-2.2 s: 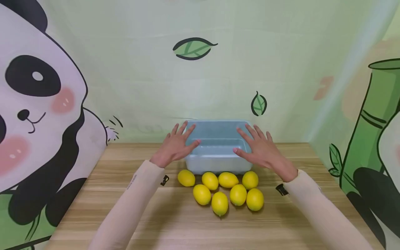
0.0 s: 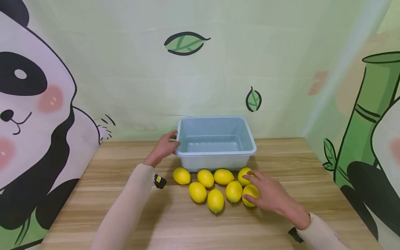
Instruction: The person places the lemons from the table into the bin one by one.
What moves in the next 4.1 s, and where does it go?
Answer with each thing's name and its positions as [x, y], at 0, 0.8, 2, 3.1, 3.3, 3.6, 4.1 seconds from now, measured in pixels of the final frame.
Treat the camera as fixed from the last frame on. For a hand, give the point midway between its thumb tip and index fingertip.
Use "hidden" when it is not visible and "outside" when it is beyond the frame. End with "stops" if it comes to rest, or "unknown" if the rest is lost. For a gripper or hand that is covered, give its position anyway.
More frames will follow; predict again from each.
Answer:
yellow lemon: [250, 195] [249, 196] [247, 195] [248, 176] [247, 172] [247, 163] [245, 147]
right hand: [238, 181] [237, 190] [235, 192] [236, 173] [235, 170] [234, 162] [232, 148]

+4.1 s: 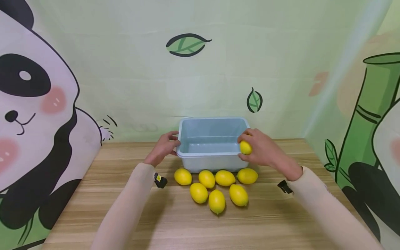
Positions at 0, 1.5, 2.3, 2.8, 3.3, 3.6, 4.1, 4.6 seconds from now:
yellow lemon: [246, 147] [223, 119] [227, 121] [228, 124] [210, 144] stops
right hand: [234, 148] [221, 124] [222, 126] [222, 129] [222, 125] [221, 124] [220, 129] [223, 138]

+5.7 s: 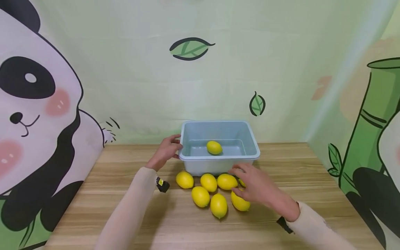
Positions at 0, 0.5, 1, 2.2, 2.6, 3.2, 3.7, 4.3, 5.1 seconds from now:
yellow lemon: [241, 201] [241, 201] [238, 200] [237, 204] [237, 203] [239, 200] [240, 195] [241, 182] [242, 155]
right hand: [226, 177] [226, 188] [228, 193] [227, 199] [227, 199] [229, 195] [229, 190] [229, 177] [229, 152]

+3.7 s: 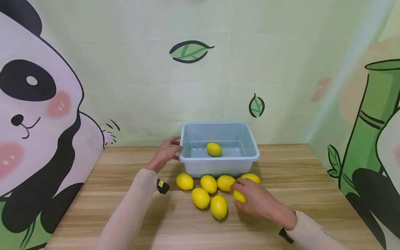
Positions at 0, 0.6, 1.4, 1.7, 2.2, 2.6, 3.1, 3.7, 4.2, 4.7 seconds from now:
yellow lemon: [239, 196] [241, 183] [241, 156] [240, 148] [235, 134] [233, 127] [230, 122] [227, 118] [226, 120] [226, 122]
right hand: [229, 191] [229, 179] [229, 153] [227, 146] [224, 134] [223, 128] [221, 124] [220, 122] [220, 124] [220, 126]

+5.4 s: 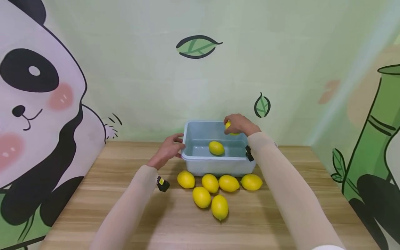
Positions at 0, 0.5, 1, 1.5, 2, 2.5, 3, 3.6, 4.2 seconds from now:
yellow lemon: [229, 126] [240, 151] stops
right hand: [220, 128] [221, 127] [222, 123] [223, 124] [221, 134] [224, 143] [227, 156] [232, 175] [242, 180]

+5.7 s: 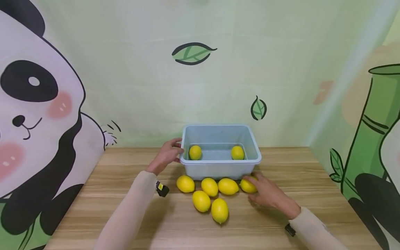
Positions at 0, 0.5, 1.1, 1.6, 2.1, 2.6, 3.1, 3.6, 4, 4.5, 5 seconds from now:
yellow lemon: [249, 185] [249, 193] [249, 197] [250, 196] [248, 192] [247, 188] [245, 180] [243, 164] [239, 149] [236, 133] [231, 125]
right hand: [241, 181] [238, 188] [239, 193] [239, 192] [236, 189] [234, 185] [232, 177] [229, 162] [227, 149] [225, 135] [221, 128]

